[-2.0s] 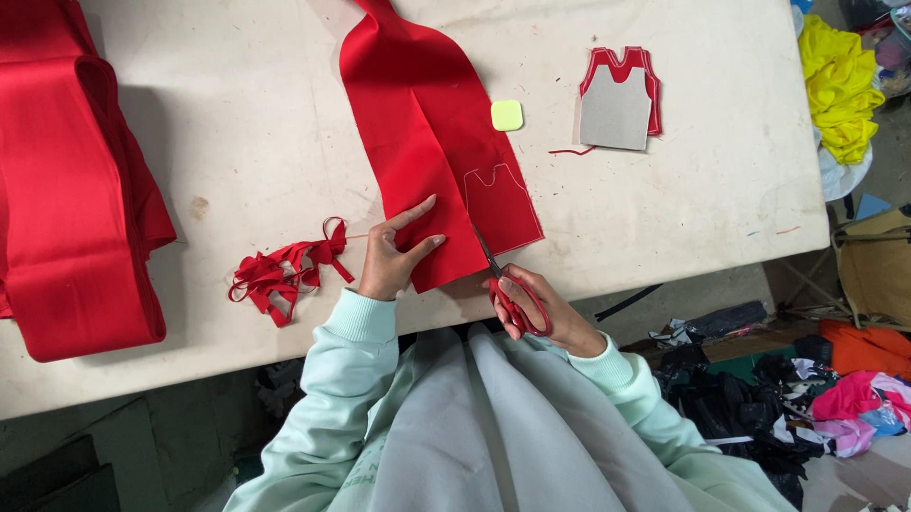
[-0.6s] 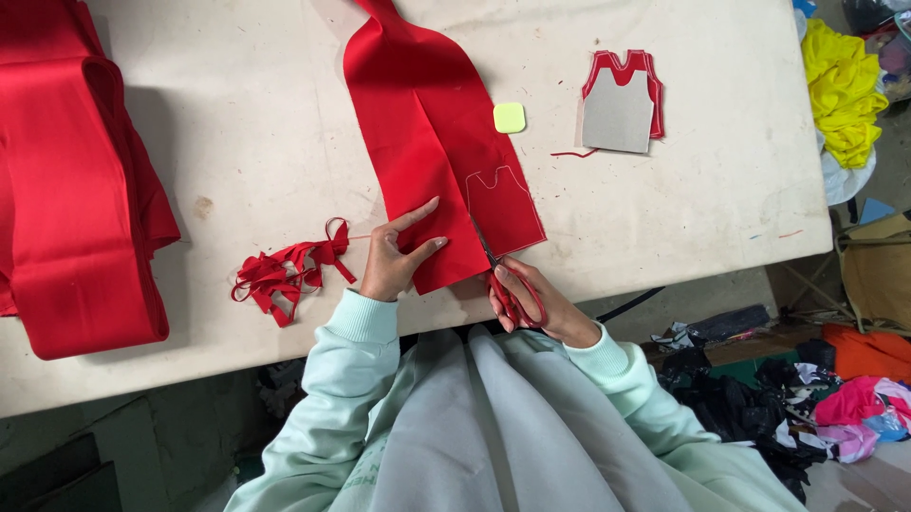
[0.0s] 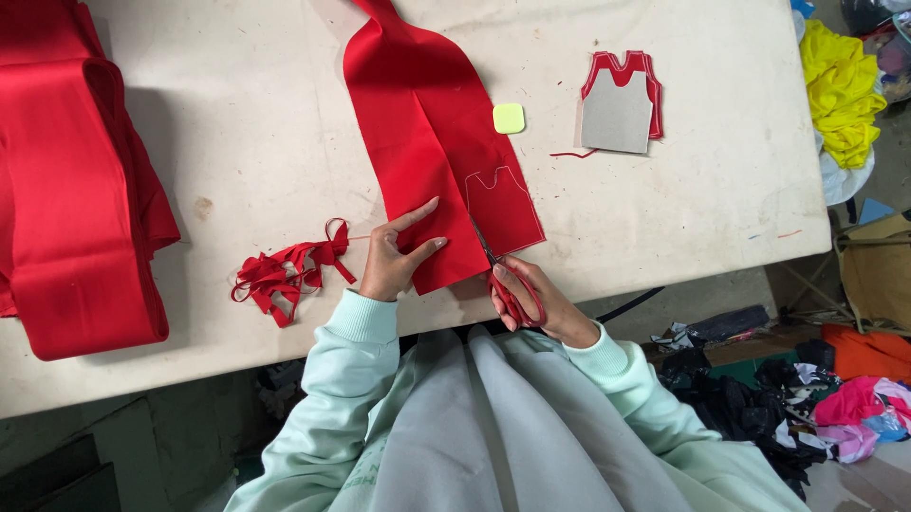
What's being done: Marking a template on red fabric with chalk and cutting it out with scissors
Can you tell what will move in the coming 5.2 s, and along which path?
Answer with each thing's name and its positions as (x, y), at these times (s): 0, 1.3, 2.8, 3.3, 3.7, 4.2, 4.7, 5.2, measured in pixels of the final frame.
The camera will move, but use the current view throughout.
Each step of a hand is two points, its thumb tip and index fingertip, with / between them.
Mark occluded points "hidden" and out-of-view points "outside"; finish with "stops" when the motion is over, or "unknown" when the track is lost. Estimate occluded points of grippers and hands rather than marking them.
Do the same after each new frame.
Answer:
red-handled scissors: (500, 274) (506, 273) (494, 261) (494, 264) (492, 262) (490, 259) stops
right hand: (493, 260)/(491, 289) (504, 251)/(503, 290) (490, 242)/(482, 275) (489, 245)/(483, 278) (489, 246)/(482, 277) (488, 241)/(480, 276) (486, 239)/(478, 271) (479, 236)/(471, 266)

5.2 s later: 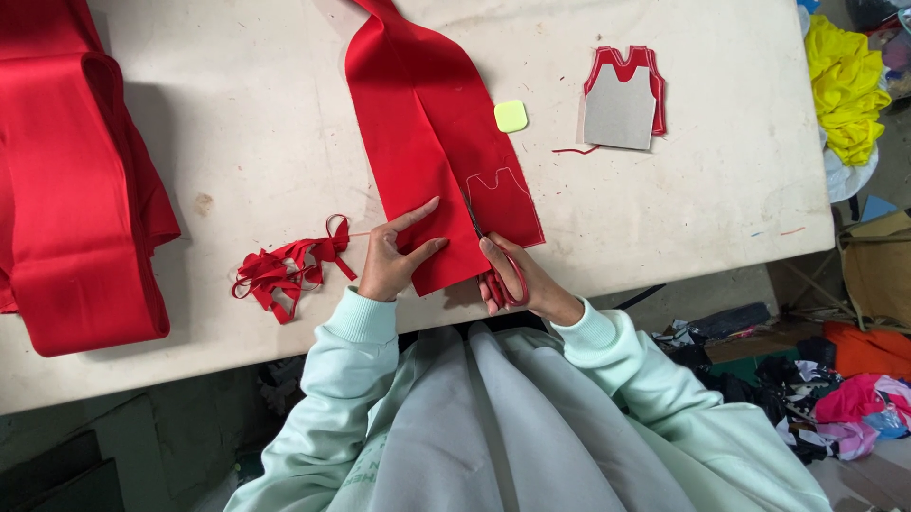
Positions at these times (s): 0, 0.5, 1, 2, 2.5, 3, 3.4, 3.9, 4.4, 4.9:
red-handled scissors: (491, 252) (490, 248) (489, 250) (486, 242) (487, 241) (486, 242) (486, 249) (536, 199) (504, 189) (506, 205)
left hand: (447, 238)/(438, 199) (446, 240)/(438, 199) (445, 241)/(438, 200) (445, 242)/(436, 201) (446, 243)/(437, 201) (446, 243)/(437, 201) (439, 245)/(435, 206) (406, 247)/(398, 217) (454, 260)/(433, 214) (461, 224)/(434, 168)
right hand: (482, 234)/(474, 265) (486, 230)/(476, 263) (484, 231)/(476, 263) (485, 221)/(473, 255) (480, 217)/(472, 247) (485, 219)/(477, 249) (481, 232)/(475, 266) (519, 237)/(527, 196) (494, 230)/(509, 189) (499, 229)/(496, 198)

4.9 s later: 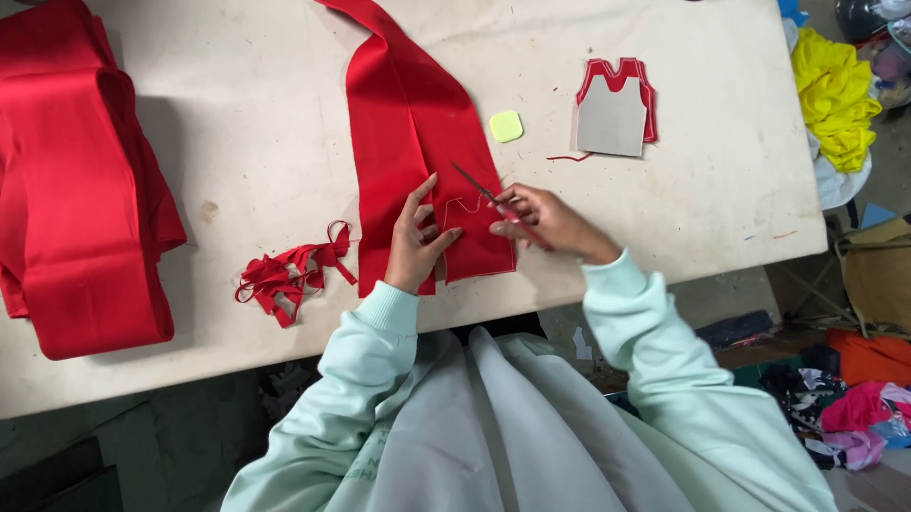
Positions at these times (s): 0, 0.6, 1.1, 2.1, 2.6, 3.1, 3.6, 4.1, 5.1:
red-handled scissors: (503, 209) (548, 207) (558, 199) (546, 198) (543, 198) (546, 197) (541, 196) (538, 196) (530, 196)
left hand: (459, 228)/(432, 174) (442, 244)/(442, 215) (463, 255)/(469, 226) stops
right hand: (495, 232)/(493, 203) (551, 224)/(549, 225) (565, 213)/(559, 214) (553, 212)/(542, 212) (551, 212)/(542, 215) (557, 206)/(550, 213) (547, 206)/(544, 212) (545, 206)/(539, 214) (535, 204)/(529, 214)

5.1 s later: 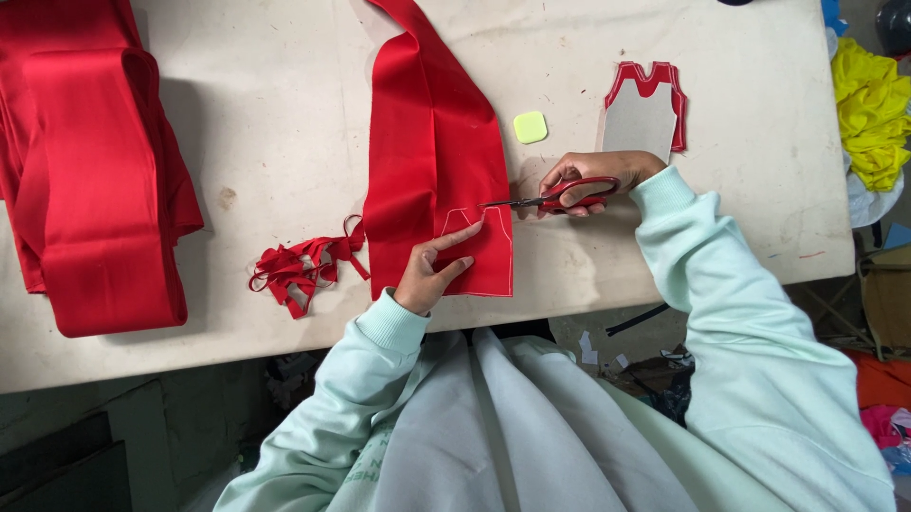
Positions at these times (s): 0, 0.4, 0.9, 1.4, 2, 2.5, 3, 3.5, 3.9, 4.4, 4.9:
red-handled scissors: (549, 201) (551, 201) (547, 201) (537, 201) (535, 201) (534, 203) (533, 202) (529, 203) (522, 201) (518, 202) (512, 203)
right hand: (554, 210)/(546, 218) (558, 212)/(548, 221) (549, 214)/(542, 221) (540, 213)/(529, 222) (539, 211)/(526, 223) (542, 216)/(522, 224) (540, 214)/(524, 221) (535, 215)/(522, 221) (526, 213)/(524, 216) (523, 211)/(519, 218) (519, 210)/(514, 219)

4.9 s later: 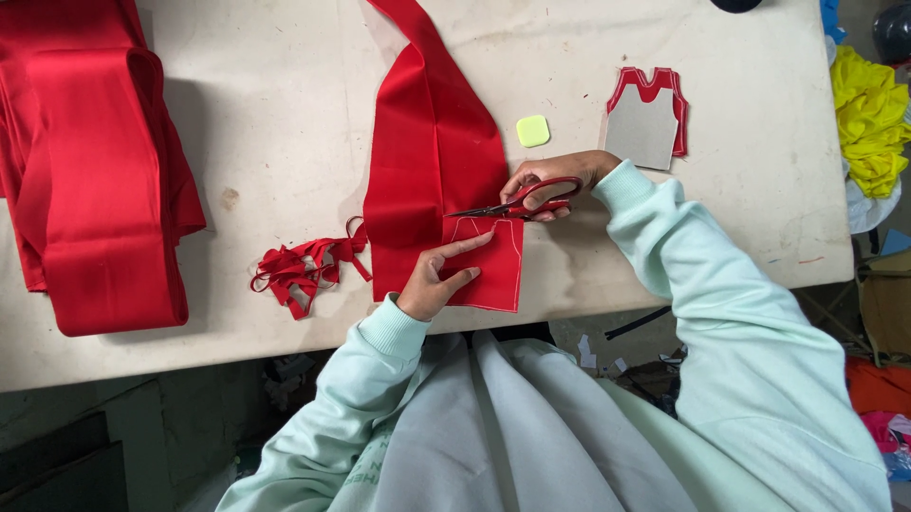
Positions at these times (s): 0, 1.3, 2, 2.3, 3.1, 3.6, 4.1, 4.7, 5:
red-handled scissors: (515, 206) (514, 201) (526, 197) (535, 195) (512, 265) stops
long red fabric strip: (431, 155) (419, 77) stops
chalk-marked red fabric piece: hidden (489, 272) (430, 207) (428, 195) (407, 173) stops
left hand: (479, 273)/(495, 238) (485, 281)/(501, 253) (436, 220)/(425, 168) (449, 223)/(434, 174) (436, 205)/(406, 149) stops
right hand: (522, 213)/(516, 223) (523, 214)/(506, 223) (490, 228)/(495, 176) (487, 224)/(504, 185) (502, 301)/(491, 263) (502, 300)/(495, 259) (499, 300)/(494, 257) (504, 303)/(496, 259) (506, 304)/(498, 259)

